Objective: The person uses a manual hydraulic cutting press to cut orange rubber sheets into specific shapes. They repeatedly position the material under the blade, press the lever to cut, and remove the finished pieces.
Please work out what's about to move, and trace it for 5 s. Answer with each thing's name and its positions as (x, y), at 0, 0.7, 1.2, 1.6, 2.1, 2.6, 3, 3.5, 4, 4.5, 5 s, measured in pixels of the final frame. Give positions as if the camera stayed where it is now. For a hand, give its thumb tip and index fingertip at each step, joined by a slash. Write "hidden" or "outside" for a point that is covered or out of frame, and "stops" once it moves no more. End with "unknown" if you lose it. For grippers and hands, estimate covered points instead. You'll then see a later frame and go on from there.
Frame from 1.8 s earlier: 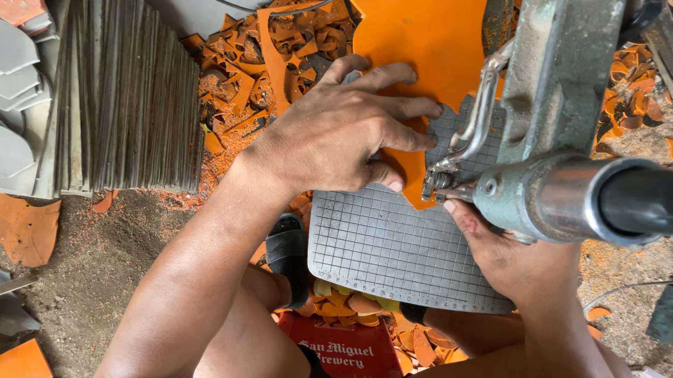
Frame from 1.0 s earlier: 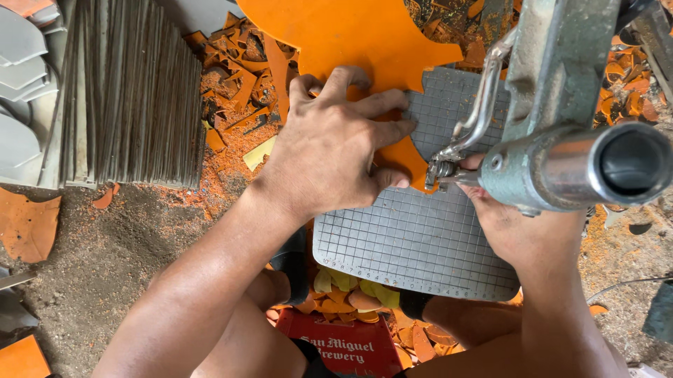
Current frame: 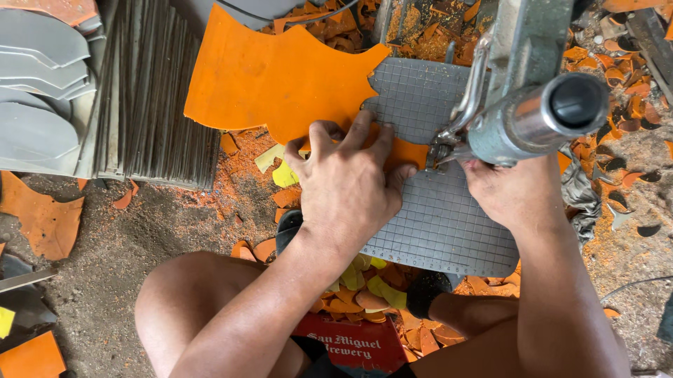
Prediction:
large orange rubber sheet: (294, 92) (321, 163) (353, 185) (352, 186) (350, 181) (349, 169) (346, 153) (342, 137) (311, 174) (312, 212) (342, 171)
small orange rubber offcut: hidden hidden hidden hidden hidden hidden hidden (464, 164) (469, 247) hidden hidden
left hand: (406, 173)/(384, 132) (420, 257)/(413, 204) (409, 230)/(363, 157) (413, 223)/(355, 162) (417, 217)/(357, 150) (426, 200)/(372, 118) (425, 191)/(379, 100) (433, 187)/(383, 93) (395, 226)/(367, 129) (318, 294)/(384, 231) (357, 276)/(364, 169)
right hand: (466, 155)/(472, 134) (456, 249)/(445, 235) (471, 221)/(472, 198) (479, 206)/(469, 196) (480, 196)/(473, 186) (474, 187)/(472, 169) (468, 184)/(475, 164) (475, 176)/(475, 174) (486, 270)/(472, 251) (433, 255)/(422, 224) (440, 252)/(442, 236)

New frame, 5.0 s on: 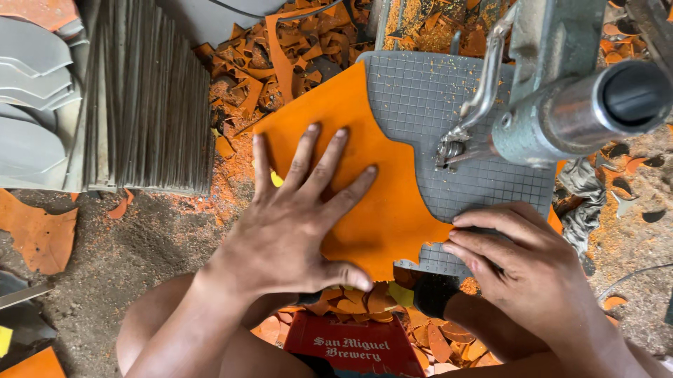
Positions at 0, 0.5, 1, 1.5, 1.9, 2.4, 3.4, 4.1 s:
large orange rubber sheet: (347, 173) (375, 115) (391, 93) (362, 110) (345, 132) (337, 138) (342, 161) (439, 261)
left hand: (369, 285)/(371, 170) (396, 152)/(406, 93) (407, 133)/(425, 77) (404, 147)/(398, 78) (403, 164)/(370, 90) (408, 176)/(377, 103) (419, 175)/(364, 118) (403, 304)/(400, 245)
right hand: (453, 254)/(455, 237) (456, 217)/(456, 200) (453, 197)/(456, 183) (481, 192)/(498, 166) (485, 184)/(496, 171) (488, 181)/(490, 163) (488, 131)/(491, 120) (480, 249)/(474, 203)

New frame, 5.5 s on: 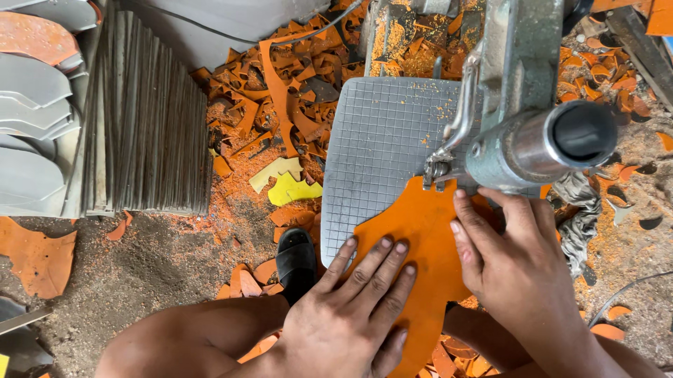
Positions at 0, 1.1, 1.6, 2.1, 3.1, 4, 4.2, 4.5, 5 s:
large orange rubber sheet: (426, 268) (439, 245) (447, 230) (449, 217) (454, 197) (452, 178) (447, 164) (437, 156) (425, 148)
left hand: (399, 332)/(404, 267) (432, 307)/(428, 248) (440, 290)/(434, 234) (462, 287)/(461, 260) (540, 294)/(529, 272) (403, 271)/(396, 217) (400, 268)/(394, 210) (401, 267)/(398, 210) (401, 249)/(397, 216)
right hand: (457, 232)/(457, 196) (472, 191)/(472, 172) (488, 182)/(490, 165) (464, 207)/(477, 175) (494, 183)/(499, 163) (446, 214)/(468, 186) (452, 203)/(477, 174) (462, 189)/(493, 143) (479, 171)/(461, 156)

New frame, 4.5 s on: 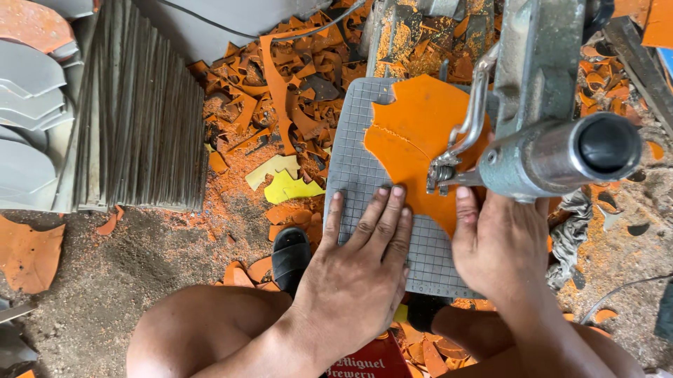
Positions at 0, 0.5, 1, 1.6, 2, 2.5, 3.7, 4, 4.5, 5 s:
large orange rubber sheet: (442, 160) (430, 152) (431, 150) (428, 135) (431, 122) (431, 93) (440, 239) (436, 230) (437, 226) (441, 213)
left hand: (403, 269)/(401, 213) (404, 252)/(400, 219) (405, 156)/(394, 94) (399, 144)/(377, 88) (400, 129)/(380, 74) (407, 96)/(381, 41) (451, 321)/(381, 211) (467, 311)/(389, 207) (478, 296)/(397, 204) (467, 276)/(399, 186)
right hand: (465, 194)/(498, 148) (482, 176)/(465, 160) (477, 141)/(472, 128) (467, 95)/(468, 72) (463, 83)/(467, 54) (459, 69)/(466, 31) (481, 282)/(474, 206) (497, 268)/(501, 224) (507, 246)/(495, 236) (503, 243)/(499, 196)

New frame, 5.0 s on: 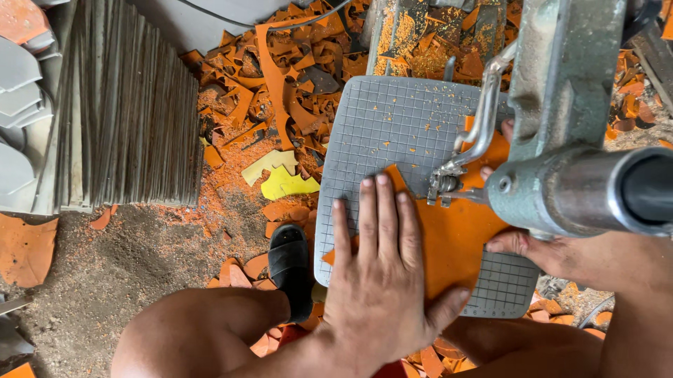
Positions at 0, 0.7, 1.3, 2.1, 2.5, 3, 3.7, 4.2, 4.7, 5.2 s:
large orange rubber sheet: (442, 220) (432, 218) (431, 197) (432, 184) (430, 175) (442, 164) (456, 150) (463, 136) (473, 132) (490, 129)
left hand: (468, 292)/(398, 194) (416, 200)/(425, 132) (398, 120)/(411, 66) (446, 297)/(383, 212) (440, 274)/(385, 193) (433, 258)/(389, 175) (426, 229)/(397, 145) (415, 191)/(407, 122) (418, 175)/(419, 108) (425, 158)/(444, 102)
right hand: (506, 252)/(505, 202) (457, 254)/(489, 199) (432, 250)/(486, 199) (477, 304)/(472, 266) (465, 297)/(464, 259) (463, 287)/(460, 245) (454, 263)/(456, 225) (444, 244)/(454, 207) (447, 244)/(465, 198) (452, 228)/(468, 198)

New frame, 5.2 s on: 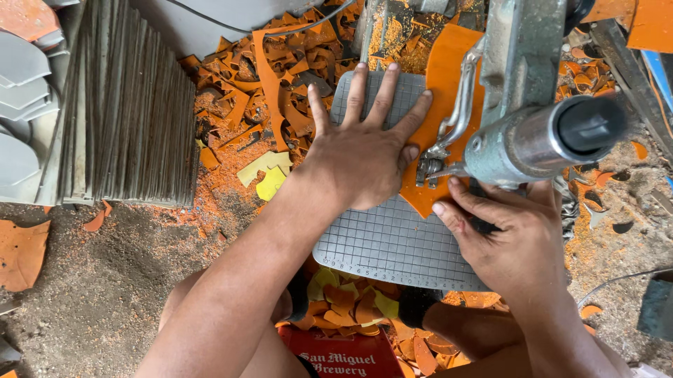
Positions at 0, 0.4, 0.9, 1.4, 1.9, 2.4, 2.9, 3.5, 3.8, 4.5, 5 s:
large orange rubber sheet: (471, 118) (479, 122) (487, 123) (501, 131) (500, 144) (514, 207) (514, 224) (506, 224) (506, 218) (506, 200) (517, 168)
left hand: (413, 146)/(429, 95) (418, 136)/(441, 89) (429, 126)/(460, 87) (445, 116)/(458, 51) (371, 209)/(355, 161) (375, 207)/(365, 150) (398, 235)/(404, 202) (398, 232)/(403, 196) (400, 225)/(405, 189) (398, 209)/(406, 170) (401, 152)/(430, 102)
right hand: (439, 211)/(453, 183) (436, 204)/(454, 179) (448, 216)/(453, 182) (456, 176)/(451, 146) (450, 201)/(455, 139) (430, 223)/(484, 161) (422, 217)/(495, 168) (437, 212)/(467, 178) (437, 204)/(471, 161) (443, 184)/(461, 158) (478, 170)/(479, 157)

